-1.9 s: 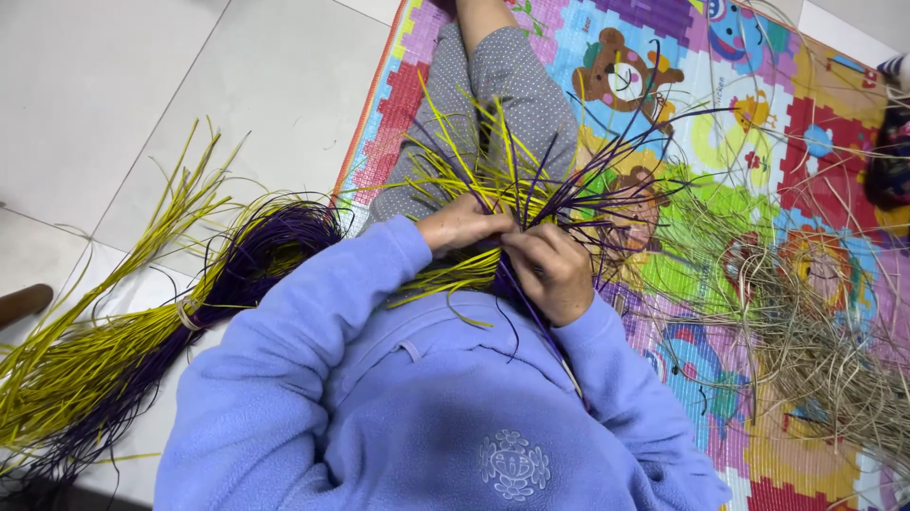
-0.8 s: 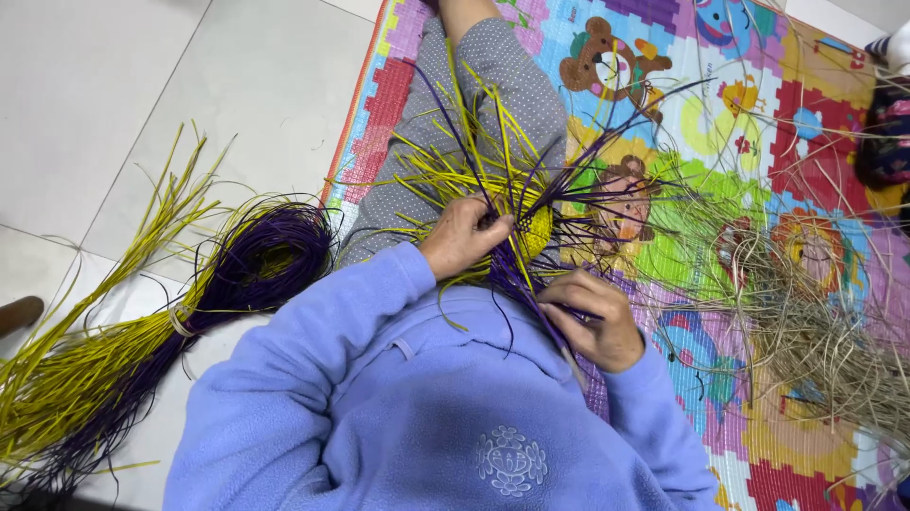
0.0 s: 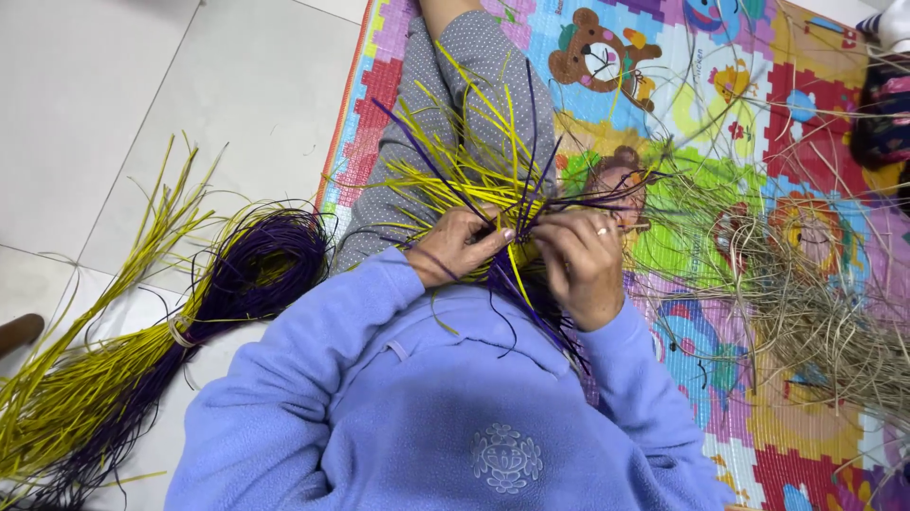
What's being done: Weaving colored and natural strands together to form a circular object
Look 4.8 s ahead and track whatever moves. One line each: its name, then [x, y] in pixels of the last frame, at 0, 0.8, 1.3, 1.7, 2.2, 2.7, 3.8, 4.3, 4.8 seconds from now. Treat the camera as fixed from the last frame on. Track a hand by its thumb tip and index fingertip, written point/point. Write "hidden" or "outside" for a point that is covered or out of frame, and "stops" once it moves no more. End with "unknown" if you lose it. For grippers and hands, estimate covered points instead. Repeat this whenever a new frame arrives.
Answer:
left hand: [504, 235]/[498, 243] [513, 236]/[507, 242] [517, 236]/[513, 240] [505, 222]/[495, 233] [501, 216]/[490, 235] [501, 218]/[492, 238] [524, 232]/[498, 241] [477, 189]/[500, 224] [513, 235]/[506, 235]
right hand: [531, 242]/[530, 234] [533, 237]/[538, 233] [529, 240]/[536, 240] [509, 274]/[511, 274] [533, 261]/[531, 253] [519, 246]/[511, 240] [530, 259]/[543, 251] [513, 247]/[521, 246] [524, 239]/[526, 223]

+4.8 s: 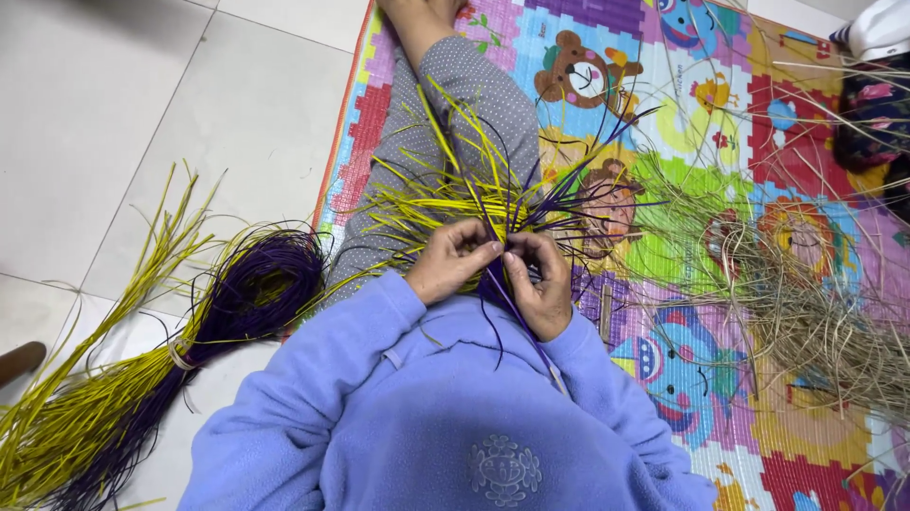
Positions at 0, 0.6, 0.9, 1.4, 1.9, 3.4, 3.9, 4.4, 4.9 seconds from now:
yellow and purple woven piece with loose strands: [509, 238] [502, 245] [503, 245] [504, 241] [508, 245] [521, 260] [525, 263] [526, 266] [526, 255]
left hand: [499, 251]/[492, 252] [487, 231]/[490, 246] [480, 259]/[492, 251] [487, 244]/[488, 254] [493, 251]/[487, 250] [521, 271]/[510, 273] stops
right hand: [509, 254]/[510, 239] [508, 257]/[501, 246] [511, 255]/[503, 244] [506, 254]/[504, 243] [504, 260]/[510, 258] [529, 275]/[529, 276] [534, 280]/[533, 283] [531, 288]/[527, 297] [541, 244]/[529, 240]

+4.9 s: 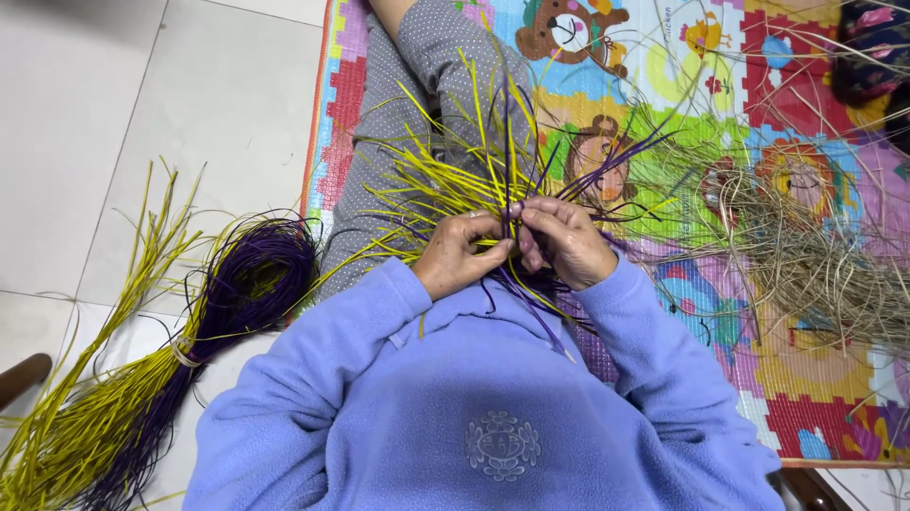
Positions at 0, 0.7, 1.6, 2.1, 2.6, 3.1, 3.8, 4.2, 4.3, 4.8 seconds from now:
yellow and purple woven piece with loose strands: [513, 227] [509, 228] [503, 226] [504, 223] [494, 223] [490, 222] [497, 227] stops
left hand: [510, 245]/[502, 246] [506, 240]/[492, 241] [493, 235]/[488, 241] [492, 229]/[493, 235] [478, 236]/[482, 230] [481, 234]/[484, 231] [483, 238]/[482, 233] [483, 236]/[487, 232] stops
right hand: [528, 214]/[516, 211] [517, 232]/[509, 215] [510, 250]/[506, 245] [505, 242]/[507, 234] [501, 241]/[499, 224] [492, 223]/[487, 215] [506, 247]/[505, 210] [494, 237]/[491, 231] [495, 243]/[490, 242] [500, 238]/[494, 235]

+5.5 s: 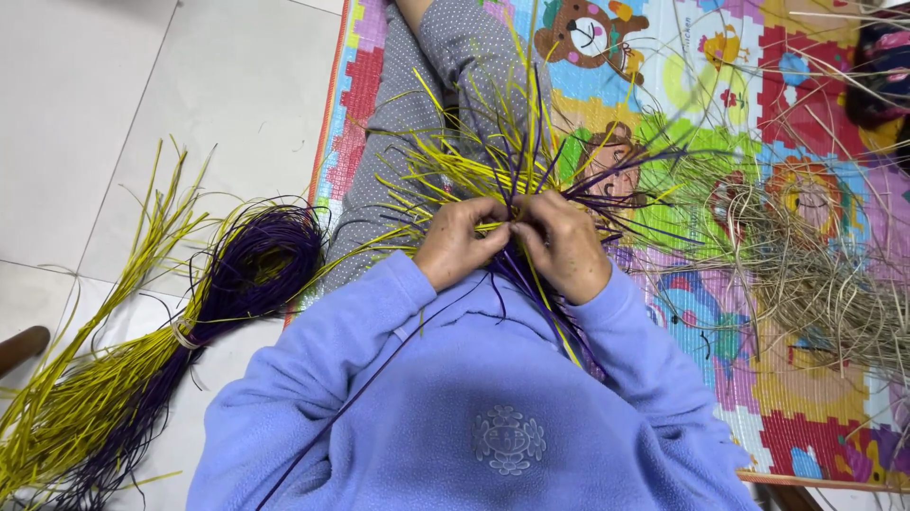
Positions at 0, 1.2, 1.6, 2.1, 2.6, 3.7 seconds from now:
yellow and purple woven piece with loose strands: [513, 220] [529, 221] [523, 211] [523, 204] [526, 207] [501, 189]
left hand: [507, 233]/[504, 226] [506, 223]/[500, 234] [508, 213]/[498, 220] [504, 211]/[502, 213] [515, 218]/[507, 223] [486, 189]/[478, 203]
right hand: [517, 224]/[515, 205] [499, 264]/[534, 246] [576, 264]/[565, 234] [573, 328]/[575, 295] [523, 260]/[542, 244] [617, 340]/[619, 350]

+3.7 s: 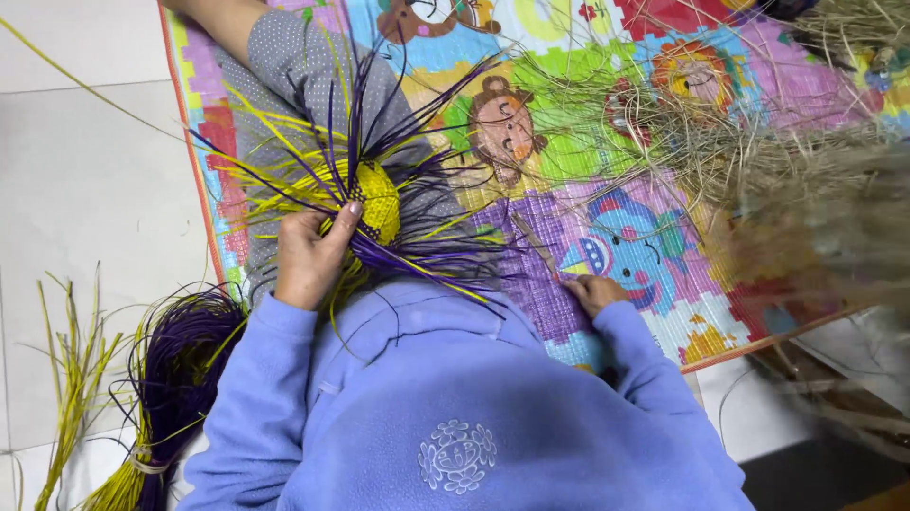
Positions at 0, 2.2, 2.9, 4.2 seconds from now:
yellow and purple woven piece with loose strands: [367, 204] [386, 194] stops
tied bundle of yellow and purple strands: [149, 457] [108, 493] outside outside
left hand: [350, 211]/[351, 226] [170, 371]/[115, 339] [21, 456]/outside [44, 465]/[12, 430]
right hand: [564, 286]/[573, 294] [454, 263]/[451, 254] [127, 412]/[119, 413] [110, 385]/[101, 386]

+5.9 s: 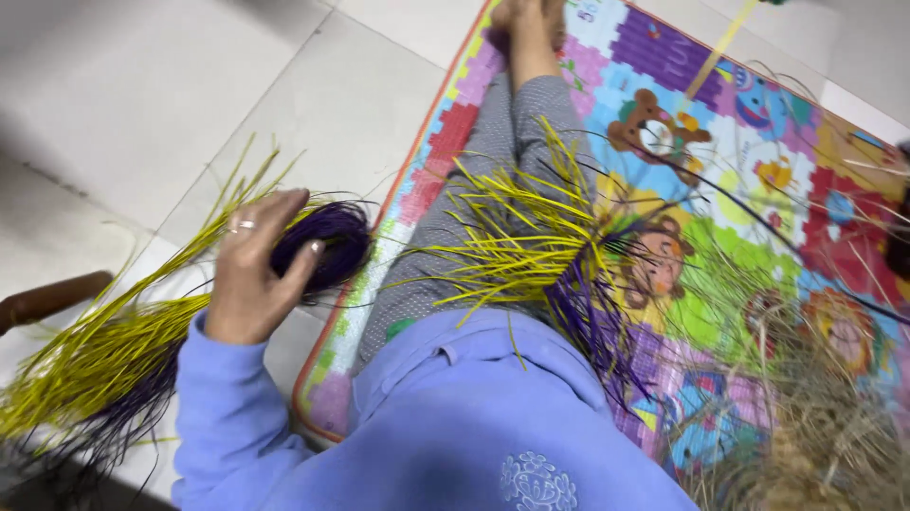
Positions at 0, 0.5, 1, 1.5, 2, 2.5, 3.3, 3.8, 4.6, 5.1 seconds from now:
single long purple strand: hidden [765, 392] [802, 413] [649, 356] [686, 363] [674, 351] [656, 333] [678, 364] [650, 331] [698, 319]
small flat metal blade: hidden [706, 368] [706, 368] [706, 368] [656, 361] [632, 358] [740, 483] [738, 404] [726, 261] [776, 276]
left hand: [320, 258]/[307, 201] [711, 384]/[735, 369] [516, 270]/[523, 266] [503, 234]/[510, 222] [663, 362]/[657, 375] [643, 345]/[645, 356] [628, 329]/[631, 335] [658, 369]/[660, 365] [631, 337]/[629, 348] [604, 314]/[603, 325]

